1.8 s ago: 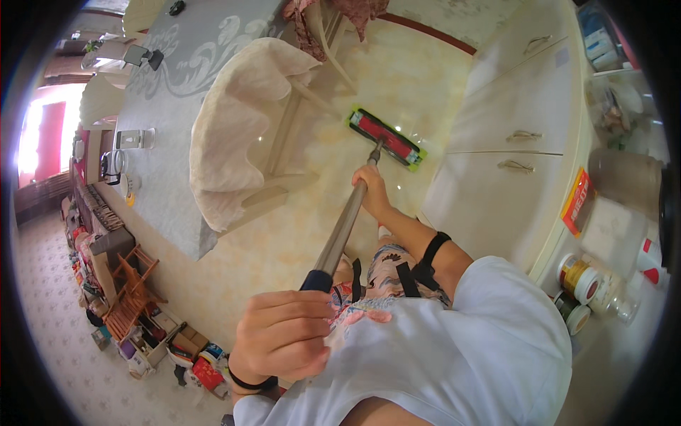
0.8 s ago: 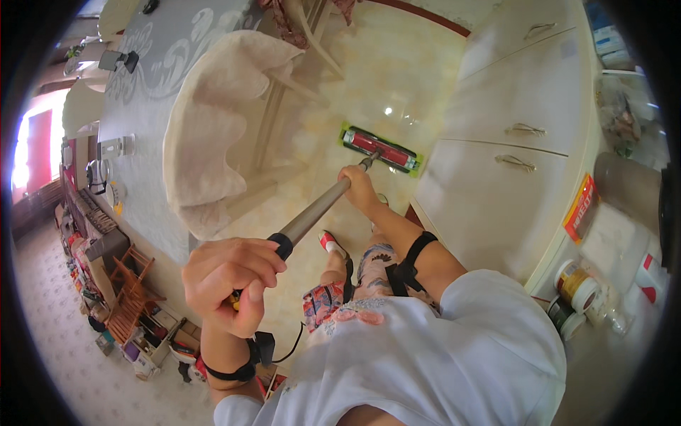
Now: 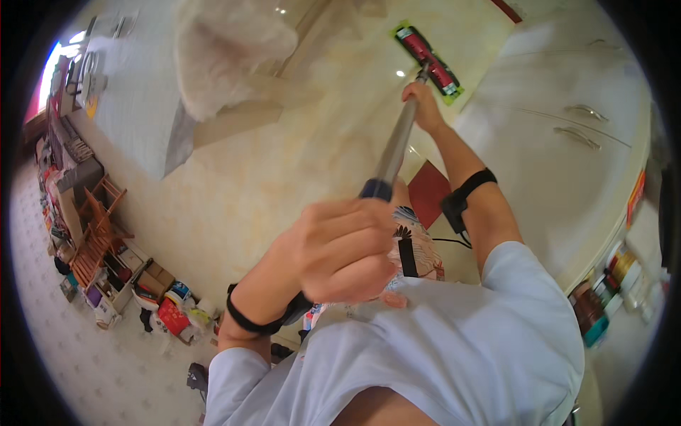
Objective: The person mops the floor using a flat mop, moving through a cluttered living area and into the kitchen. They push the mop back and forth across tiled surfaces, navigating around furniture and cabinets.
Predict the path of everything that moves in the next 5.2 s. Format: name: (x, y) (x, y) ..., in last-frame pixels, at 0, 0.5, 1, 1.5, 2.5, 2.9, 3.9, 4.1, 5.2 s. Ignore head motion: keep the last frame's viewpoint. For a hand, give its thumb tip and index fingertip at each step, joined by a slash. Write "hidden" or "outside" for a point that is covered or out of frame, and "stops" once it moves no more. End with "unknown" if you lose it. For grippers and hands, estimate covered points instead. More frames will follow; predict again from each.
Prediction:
red and green flat mop with metal handle: (428, 64) (267, 240) (266, 198) (346, 220) (388, 257) (313, 305) (375, 312) (370, 304) (361, 302)
left hand: (387, 252)/(380, 256) (201, 361)/(205, 365) (209, 359)/(209, 358) (255, 379)/(255, 377) (279, 387)/(280, 384) (200, 373)/(200, 375) (265, 389)/(268, 389) (241, 397)/(244, 395) (289, 397)/(295, 403)
right hand: (407, 105)/(405, 100) (299, 220)/(293, 220) (267, 218)/(263, 219) (333, 230)/(328, 231) (342, 213)/(340, 215) (286, 254)/(285, 253) (323, 272)/(323, 274) (313, 256)/(311, 256) (329, 242)/(330, 243)

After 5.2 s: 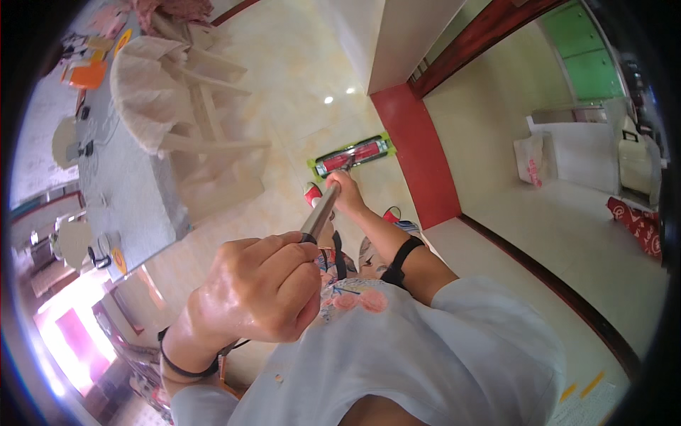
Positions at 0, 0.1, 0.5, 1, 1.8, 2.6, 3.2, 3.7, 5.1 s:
red and green flat mop with metal handle: (351, 158) (356, 167) (387, 151) (313, 191) (310, 178) (395, 212) (317, 245) (433, 175) (468, 179)
left hand: (293, 270)/(307, 274) (300, 281)/(312, 284) (324, 301)/(330, 297) (215, 309)/(219, 308) (169, 310)/(166, 289) (230, 301)/(234, 277) (178, 339)/(178, 333) (285, 281)/(283, 275) (315, 268)/(311, 265)
right hand: (329, 184)/(330, 183) (332, 189)/(332, 188) (338, 180)/(335, 180) (307, 204)/(306, 203) (248, 236)/(247, 234) (329, 209)/(325, 211) (243, 276)/(245, 278) (356, 205)/(354, 207) (386, 195)/(382, 199)

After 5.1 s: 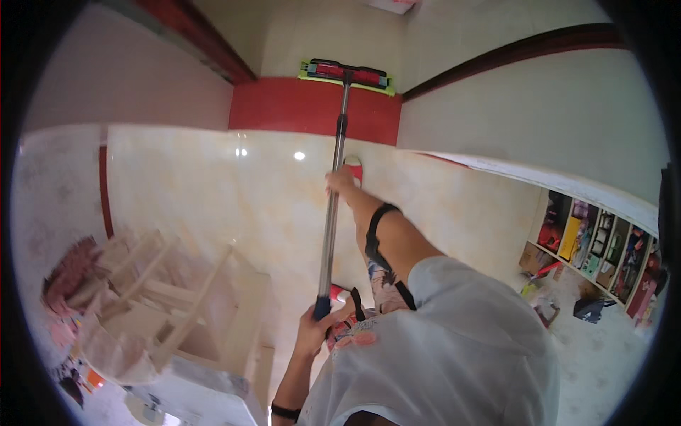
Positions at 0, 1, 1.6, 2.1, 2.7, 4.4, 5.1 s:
red and green flat mop with metal handle: (348, 76) (390, 15) outside outside (363, 4) outside (296, 26)
left hand: (336, 314)/(331, 313) (276, 126)/(299, 137) (118, 107)/(145, 119) (165, 51)/(189, 58) (249, 35)/(251, 45) (263, 198)/(252, 192) (227, 258)/(224, 255)
right hand: (322, 176)/(325, 181) (335, 97)/(340, 101) (222, 67)/(225, 74) (389, 180)/(396, 174) unknown

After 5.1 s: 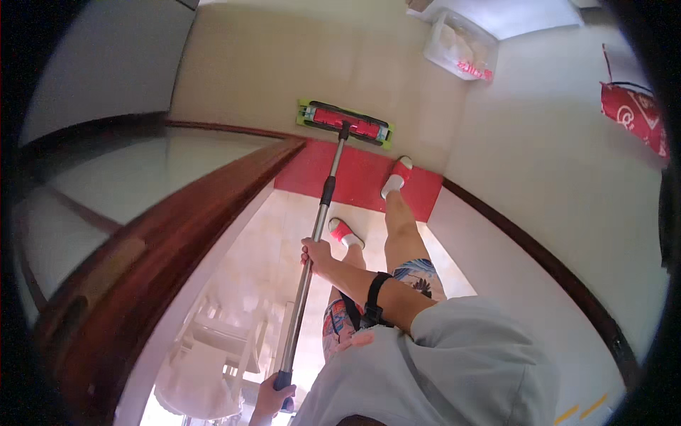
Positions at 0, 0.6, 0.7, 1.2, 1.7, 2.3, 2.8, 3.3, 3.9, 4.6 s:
red and green flat mop with metal handle: (346, 124) outside outside outside outside hidden hidden hidden hidden hidden
left hand: (295, 385)/(291, 379) (385, 189)/(376, 187) (400, 147)/(389, 150) outside/(352, 5) outside unknown
right hand: (302, 238)/(303, 240) (340, 81)/(342, 83) (337, 67)/(340, 66) outside outside outside unknown

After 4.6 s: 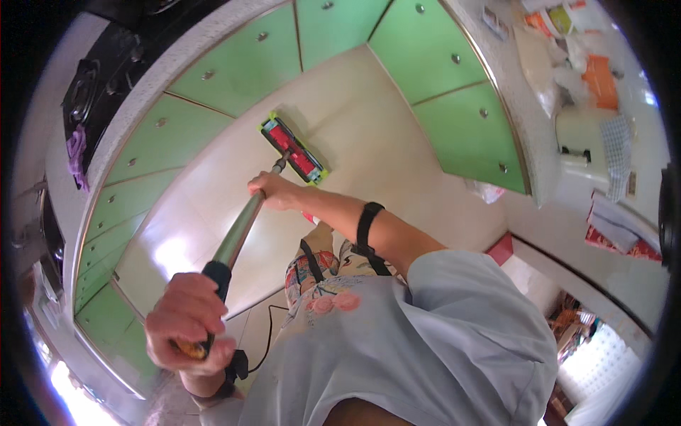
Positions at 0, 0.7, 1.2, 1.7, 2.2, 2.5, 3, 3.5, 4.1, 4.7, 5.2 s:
red and green flat mop with metal handle: (293, 150) (378, 70) (225, 186) (161, 244) (309, 63) (349, 40) (177, 146) (127, 211) (87, 211) (99, 232) (147, 232)
left hand: (236, 337)/(191, 330) (446, 139)/(436, 127) (215, 346)/(196, 354) (195, 383)/(174, 377) (309, 222)/(267, 227) (389, 69)/(373, 63) (88, 287)/(104, 294) (72, 283)/(85, 286) (57, 216)/(70, 218) (65, 288)/(78, 290) (243, 309)/(257, 299)
right hand: (260, 197)/(257, 196) (389, 102)/(387, 101) (268, 226)/(266, 221) (219, 262)/(219, 261) (315, 139)/(315, 137) (366, 78)/(366, 78) (202, 208)/(200, 205) (168, 215)/(157, 216) (334, 77)/(336, 76) (166, 117)/(167, 113) (188, 178)/(191, 181)

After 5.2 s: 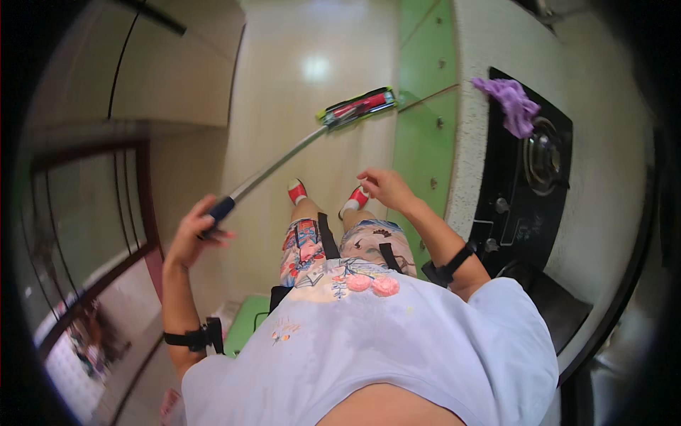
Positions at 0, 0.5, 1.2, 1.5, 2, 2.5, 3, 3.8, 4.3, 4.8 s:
red and green flat mop with metal handle: (356, 109) (309, 137) (268, 172) (280, 95) (276, 40) (251, 155) (247, 73) outside (281, 83) outside
left hand: (209, 219)/(214, 198) (281, 302)/(282, 300) (239, 356)/(236, 352) (243, 283)/(240, 280) (241, 184)/(241, 184) (209, 343)/(211, 347) (193, 264)/(195, 269) (223, 136)/(219, 141) (202, 284)/(206, 283) (250, 108)/(247, 116)
right hand: (364, 183)/(361, 178) (320, 178)/(319, 187) (266, 246)/(267, 251) (282, 166)/(283, 169) (294, 83)/(296, 88) (237, 246)/(240, 251) (230, 157)/(232, 162) (264, 55)/(265, 59) (253, 176)/(254, 181) (300, 55)/(299, 57)

